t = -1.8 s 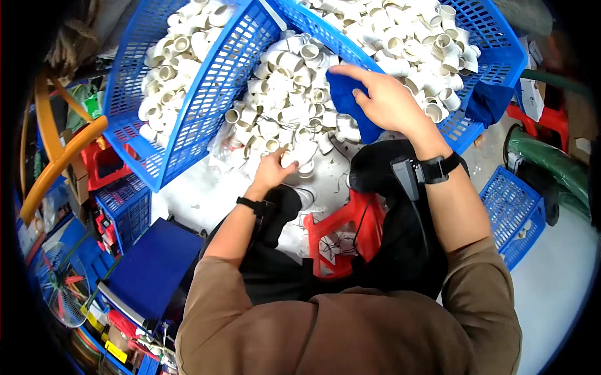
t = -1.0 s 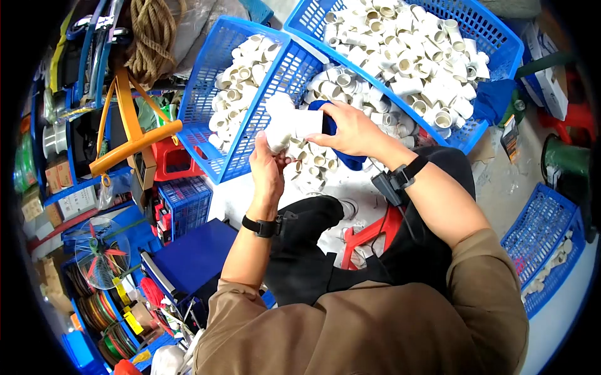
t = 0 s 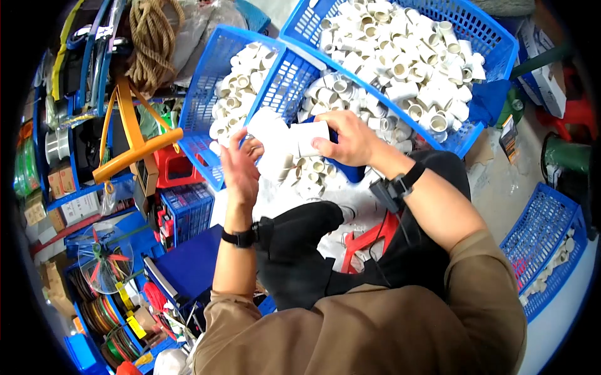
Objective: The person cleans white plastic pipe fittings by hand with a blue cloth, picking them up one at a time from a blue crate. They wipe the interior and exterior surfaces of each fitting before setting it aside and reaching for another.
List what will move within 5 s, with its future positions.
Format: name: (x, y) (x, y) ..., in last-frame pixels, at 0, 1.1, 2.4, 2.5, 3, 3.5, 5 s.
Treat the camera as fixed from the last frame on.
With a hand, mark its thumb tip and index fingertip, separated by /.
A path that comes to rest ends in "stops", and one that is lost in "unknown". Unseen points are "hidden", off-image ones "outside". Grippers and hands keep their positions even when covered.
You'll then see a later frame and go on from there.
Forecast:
blue cloth: (343, 161) hidden (217, 273) (235, 271) (231, 292) (212, 329) (264, 300)
white plastic tee fitting: (284, 141) (286, 134) (227, 272) (226, 271) (233, 295) (233, 333) (247, 314)
left hand: (220, 141)/(244, 125) (260, 119)/(276, 124) (211, 284)/(206, 249) (218, 266)/(223, 243) (227, 301)/(212, 272) (220, 340)/(229, 299) (234, 338)/(218, 302)
right hand: (312, 143)/(318, 135) (335, 88)/(354, 101) (213, 277)/(228, 259) (214, 290)/(217, 267) (205, 297)/(229, 287) (239, 353)/(214, 316) (232, 290)/(240, 282)

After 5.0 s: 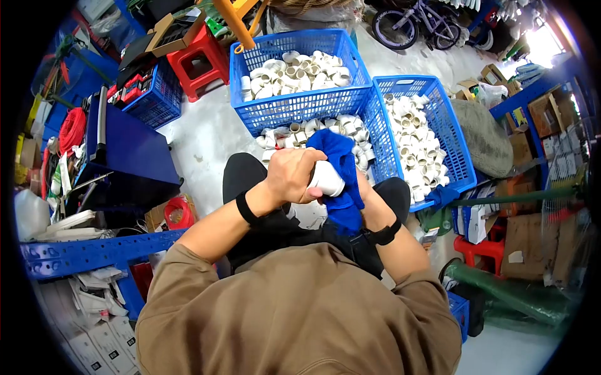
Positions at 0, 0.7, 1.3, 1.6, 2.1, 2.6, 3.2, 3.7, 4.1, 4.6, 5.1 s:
blue cloth: (340, 178) (382, 176) (400, 191) (387, 164) (382, 159) (410, 117) (418, 142) (391, 142) (392, 148) (401, 140) (394, 148)
white plastic tee fitting: (325, 178) (355, 151) hidden hidden hidden hidden hidden hidden hidden hidden hidden
dirty white plastic tee fitting: hidden hidden hidden hidden hidden hidden hidden hidden (278, 171) (277, 170) (300, 151)
left hand: (327, 182)/(321, 148) (349, 131)/(353, 156) (399, 179)/(400, 166) (372, 144)/(361, 144) (381, 110)/(364, 107) (353, 106)/(345, 107) (288, 165)/(289, 166) (282, 173)/(281, 162) (278, 170)/(275, 164) (275, 171)/(272, 163) (302, 155)/(296, 149)
right hand: (331, 152)/(313, 158) (413, 172)/(394, 155) (435, 181)/(417, 165) (416, 162)/(400, 152) (425, 162)/(402, 144) (458, 142)/(432, 102) (425, 132)/(421, 123) (414, 136)/(406, 128) (412, 140)/(407, 133) (410, 127)/(413, 123) (397, 157)/(404, 155)

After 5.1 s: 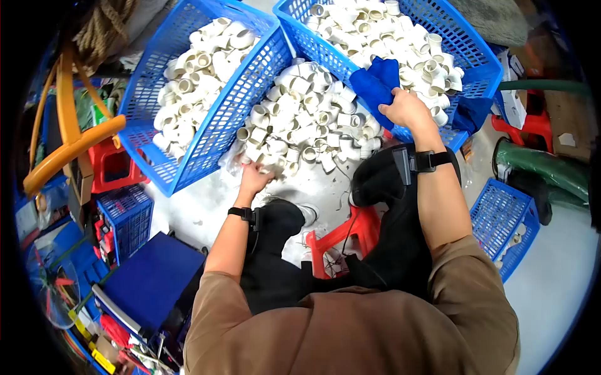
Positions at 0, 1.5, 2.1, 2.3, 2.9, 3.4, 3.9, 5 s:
blue cloth: (376, 86) (375, 73) stops
dirty white plastic tee fitting: (267, 168) (393, 196) (380, 205) (376, 210) (378, 229) (372, 222) (351, 329) (232, 356)
left hand: (272, 172)/(262, 165) (379, 212)/(370, 210) (361, 211)/(350, 208) (363, 214)/(352, 201) (369, 228)/(369, 218) (362, 229)/(356, 219) (315, 325)/(303, 328) (226, 340)/(229, 339)
right hand: (390, 109)/(397, 93) (396, 202)/(387, 165) (392, 205)/(381, 171) (389, 209)/(377, 174) (397, 213)/(375, 178) (396, 217)/(375, 180) (373, 334)/(360, 306) (240, 352)/(217, 351)

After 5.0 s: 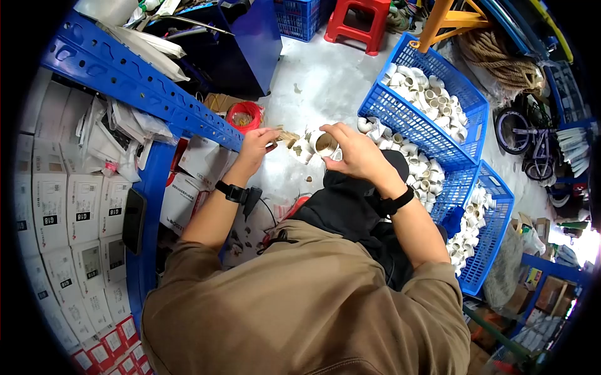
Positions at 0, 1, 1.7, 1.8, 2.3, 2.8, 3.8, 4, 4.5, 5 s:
dirty white plastic tee fitting: (317, 145) (324, 160) (334, 164) (334, 164) (336, 164) (338, 156) (342, 157) (343, 157) (345, 163) (347, 157)
left hand: (278, 129)/(280, 133) (317, 162)/(319, 149) (325, 156)/(325, 153) (323, 154)/(323, 152) (274, 151)/(275, 146) (318, 166)/(323, 155) (319, 163)/(319, 161) (318, 167)/(318, 164) (270, 160)/(274, 154) (336, 165)/(348, 149)
right hand: (328, 157)/(324, 126) (343, 174)/(336, 144) (352, 179)/(344, 149) (352, 180)/(344, 149) (355, 179)/(352, 149) (353, 172)/(352, 142) (354, 172)/(355, 143) (355, 170)/(356, 141) (365, 182)/(368, 159) (367, 180)/(363, 158)

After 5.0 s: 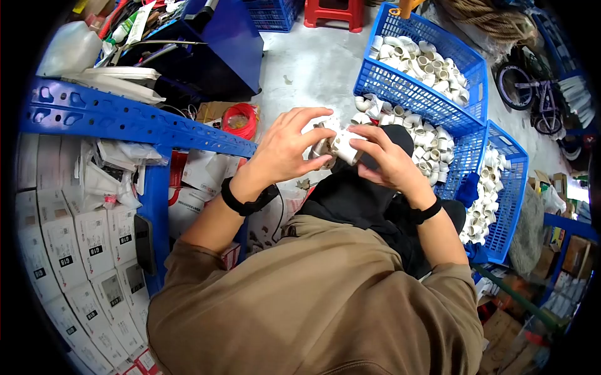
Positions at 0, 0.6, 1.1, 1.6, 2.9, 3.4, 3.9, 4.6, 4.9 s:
dirty white plastic tee fitting: (335, 142) (340, 142) (338, 142) (336, 153) (331, 158) (331, 162) (330, 161) (336, 154) (334, 150)
left hand: (325, 153)/(333, 134) (329, 148)/(332, 131) (328, 149)/(331, 135) (327, 150)/(338, 137) (318, 127)/(323, 114) (315, 145)/(316, 139) (306, 127)/(315, 101) (321, 139)/(328, 129) (313, 133)/(324, 122)
right hand: (363, 162)/(352, 141) (366, 161)/(356, 137) (365, 160)/(354, 137) (363, 166)/(345, 148) (359, 169)/(339, 157) (355, 172)/(336, 160) (355, 170)/(339, 157) (364, 170)/(358, 131) (364, 162)/(357, 120)

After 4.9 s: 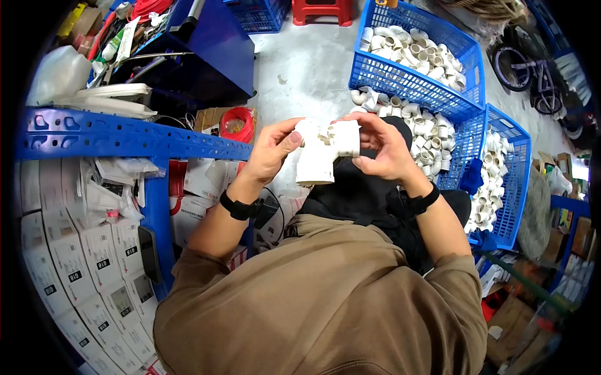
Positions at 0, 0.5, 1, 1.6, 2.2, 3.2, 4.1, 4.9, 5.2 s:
dirty white plastic tee fitting: (323, 148) (285, 120) (329, 109) (377, 85) (310, 92) (305, 91) (294, 105) (303, 128) (300, 143)
darker blue cloth: (482, 241) (482, 241) (485, 242) (452, 116) (321, 125) (334, 116) (319, 87) (317, 138) (319, 124)
left hand: (300, 133)/(311, 120) (276, 110)/(274, 110) (327, 100)/(319, 96) (360, 77)/(350, 70) (294, 101)/(286, 87) (291, 105)/(288, 85) (269, 106)/(276, 90) (306, 126)/(311, 104) (300, 115)/(311, 107)
right hand: (355, 157)/(344, 116) (508, 172)/(514, 173) (482, 240)/(485, 250) (492, 137)/(484, 125) (320, 78)/(323, 101) (328, 81)/(327, 87) (348, 70)/(313, 49) (302, 147)/(302, 97) (302, 126)/(305, 107)

